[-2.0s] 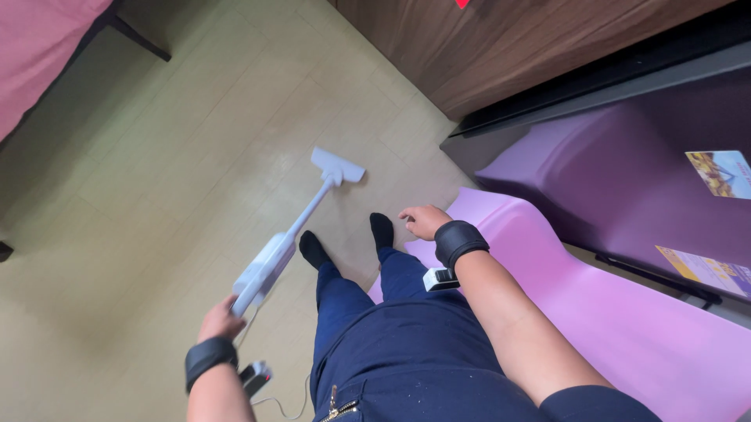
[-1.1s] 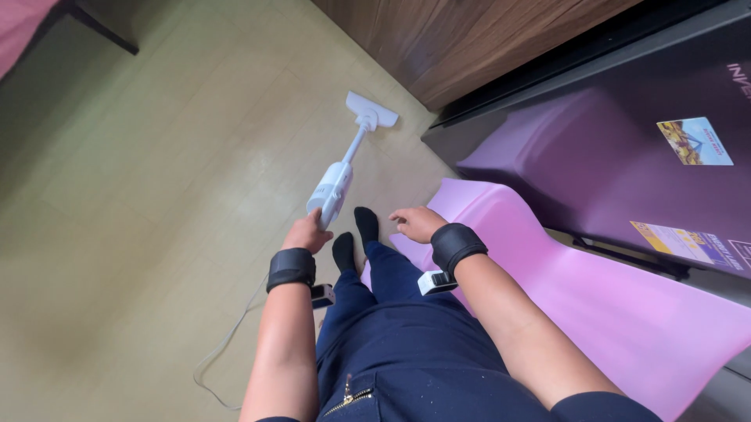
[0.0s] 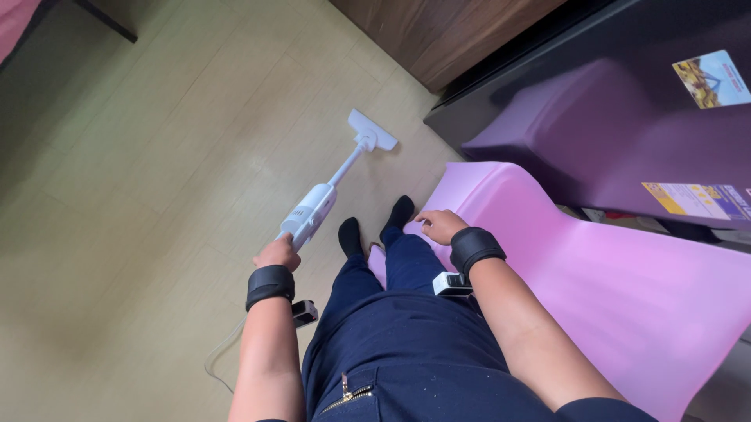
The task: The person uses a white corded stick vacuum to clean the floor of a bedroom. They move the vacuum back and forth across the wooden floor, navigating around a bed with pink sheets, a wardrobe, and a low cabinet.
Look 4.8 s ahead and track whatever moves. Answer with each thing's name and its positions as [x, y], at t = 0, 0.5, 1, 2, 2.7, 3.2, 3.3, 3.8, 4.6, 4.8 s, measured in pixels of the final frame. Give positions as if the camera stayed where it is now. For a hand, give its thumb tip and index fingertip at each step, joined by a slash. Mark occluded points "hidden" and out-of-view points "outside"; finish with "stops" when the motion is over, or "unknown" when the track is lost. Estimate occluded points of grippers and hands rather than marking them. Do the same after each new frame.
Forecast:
white corded stick vacuum: [317, 202] [310, 215] [313, 215] [295, 235] [303, 222] [295, 218] [301, 205] [272, 225] [336, 143] [333, 139]
left hand: [286, 255]/[290, 242] [271, 266]/[275, 248] [271, 265]/[277, 248] [265, 284]/[256, 265] [280, 262]/[269, 252] [278, 254]/[263, 247] [287, 240]/[274, 238] [270, 258]/[258, 268] [382, 165]/[369, 164] [377, 159]/[361, 156]
right hand: [423, 228]/[417, 219] [430, 234]/[424, 223] [412, 215]/[405, 202] [423, 233]/[418, 222] [398, 222]/[391, 210] [392, 211]/[384, 202] [395, 207]/[386, 198] [397, 195]/[386, 188] [379, 160]/[381, 166] [375, 157]/[377, 160]

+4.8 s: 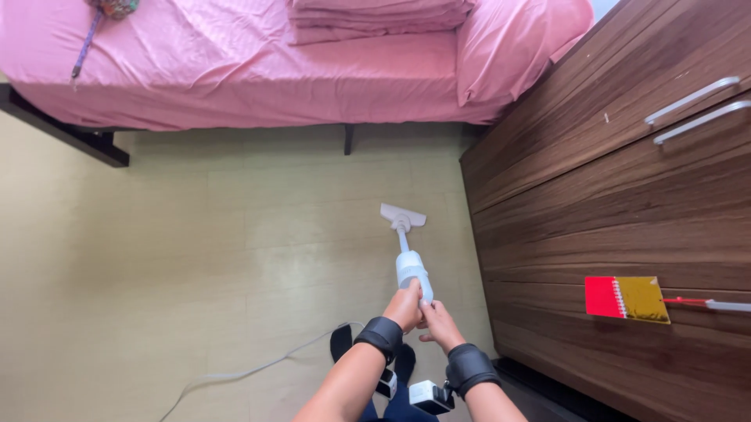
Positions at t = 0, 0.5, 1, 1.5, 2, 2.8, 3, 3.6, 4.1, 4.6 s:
white corded stick vacuum: [410, 265] [418, 235] [437, 181] [441, 205] [419, 245] [325, 210] [302, 189] [254, 187] [196, 207] [119, 156]
left hand: [426, 303]/[418, 291] [388, 272]/[387, 256] [319, 280]/[314, 270] [301, 267]/[296, 260] [246, 278]/[241, 271] [164, 312]/[160, 308] [141, 310]/[138, 306] [50, 308]/[50, 305] outside outside
right hand: [424, 301]/[422, 304] [415, 267]/[420, 266] [436, 211]/[440, 213] [457, 241]/[457, 231] [443, 284]/[441, 272] [353, 244]/[352, 227] [329, 225]/[326, 202] [278, 222]/[280, 202] [223, 251]/[225, 231] [141, 193]/[150, 175]

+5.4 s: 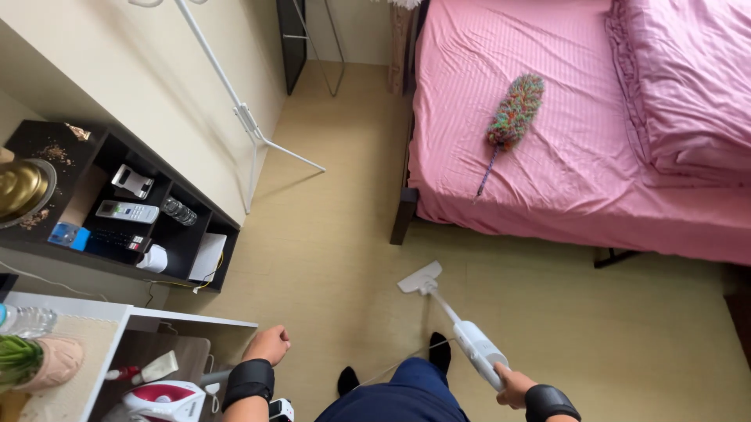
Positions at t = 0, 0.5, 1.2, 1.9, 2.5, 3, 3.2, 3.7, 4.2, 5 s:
white corded stick vacuum: [469, 338] [392, 325] [420, 295] [370, 236] [306, 195] [290, 166] [285, 162] [283, 155] [294, 179] [254, 199]
left hand: [289, 341]/[285, 338] [253, 349]/[251, 345] [261, 288]/[259, 286] [258, 237]/[257, 236] [218, 208]/[218, 208] [214, 200]/[213, 201] [214, 203]/[213, 206] [206, 200]/[205, 202] [198, 202]/[197, 203] [178, 258]/[177, 257]
right hand: [498, 397]/[494, 374] [425, 363]/[420, 344] [458, 331]/[456, 318] [394, 256]/[398, 247] [319, 212]/[332, 203] [301, 176]/[315, 170] [298, 171]/[311, 164] [304, 169]/[309, 159] [326, 190]/[324, 179] [284, 217]/[286, 204]

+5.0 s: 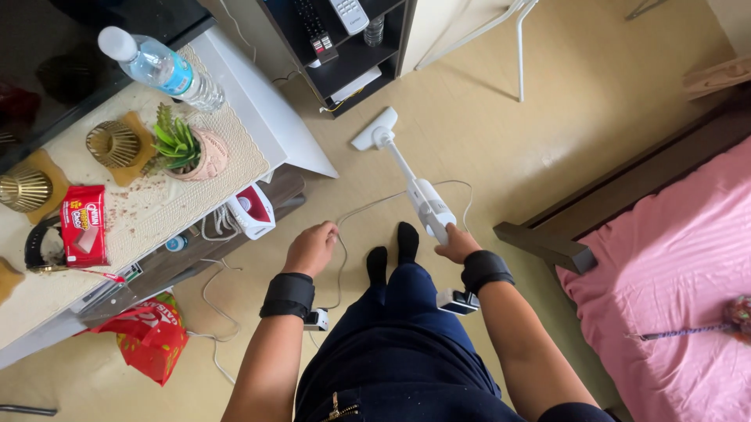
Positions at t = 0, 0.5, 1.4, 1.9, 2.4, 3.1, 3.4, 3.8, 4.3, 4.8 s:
white corded stick vacuum: [425, 199] [383, 207] [295, 255] [266, 270] [222, 307] [339, 218] [357, 185] [312, 192] [367, 140] [386, 121]
left hand: [334, 238]/[334, 233] [335, 238]/[335, 227] [280, 293]/[278, 266] [238, 303]/[240, 280] [179, 346]/[172, 334] [320, 253]/[318, 227] [341, 215]/[337, 192] [284, 215]/[276, 203] [346, 160]/[336, 152] [370, 145]/[369, 129]
right hand: [438, 248]/[448, 230] [386, 254]/[402, 238] [279, 330]/[278, 300] [285, 332]/[268, 307] [370, 344]/[363, 320] [454, 329]/[453, 308] [478, 285]/[476, 266] [473, 237]/[468, 222] [491, 202]/[486, 188] [497, 202]/[491, 188]

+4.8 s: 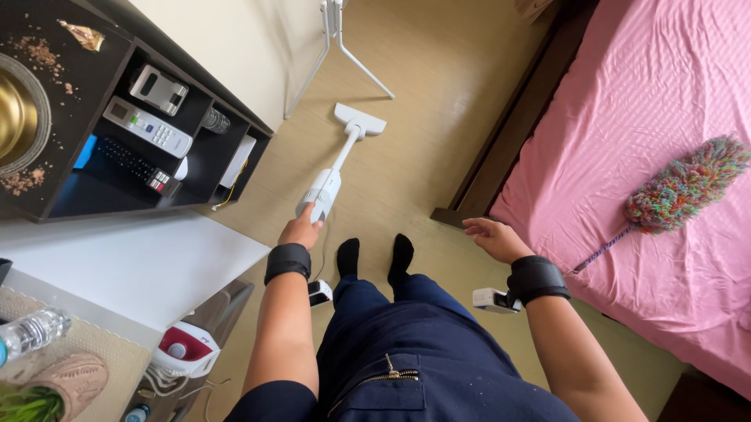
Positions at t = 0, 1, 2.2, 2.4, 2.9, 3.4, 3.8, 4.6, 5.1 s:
white corded stick vacuum: [325, 186] [291, 287] [276, 228] [276, 224] [281, 236] [288, 227] [292, 237] [347, 229] [392, 185]
left hand: [320, 223]/[311, 202] [283, 340]/[272, 334] [272, 265]/[257, 262] [272, 259]/[258, 258] [281, 271]/[266, 267] [284, 257]/[271, 260] [288, 269]/[273, 262] [338, 264]/[326, 251] [378, 225]/[368, 210]
right hand: [476, 239]/[465, 222] [464, 244]/[453, 227] [459, 255]/[450, 238] [462, 262]/[452, 245] [463, 268]/[452, 251] [470, 271]/[459, 253] [472, 268]/[461, 250] [482, 263]/[474, 247] [509, 242]/[500, 224]

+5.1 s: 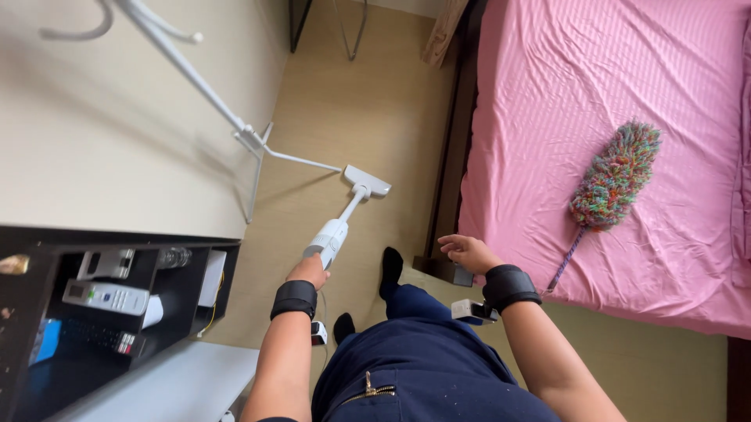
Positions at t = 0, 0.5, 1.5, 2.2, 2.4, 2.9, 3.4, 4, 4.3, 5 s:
white corded stick vacuum: [332, 234] [349, 184] [311, 112] [302, 34] [301, 13] outside outside outside outside [309, 99]
left hand: [327, 274]/[316, 262] [348, 211]/[350, 203] [315, 133]/[318, 128] [308, 59]/[309, 54] [306, 41]/[308, 35] [310, 20]/[311, 13] [312, 1]/outside outside [319, 24]/[306, 8] [306, 131]/[298, 111]
right hand: [449, 256]/[439, 243] [449, 208]/[437, 196] [410, 168]/[401, 156] [403, 102]/[392, 93] [403, 89]/[392, 80] [408, 82]/[397, 73] [415, 78]/[402, 68] [410, 59]/[400, 53] [411, 68]/[401, 61] [411, 136]/[402, 126]

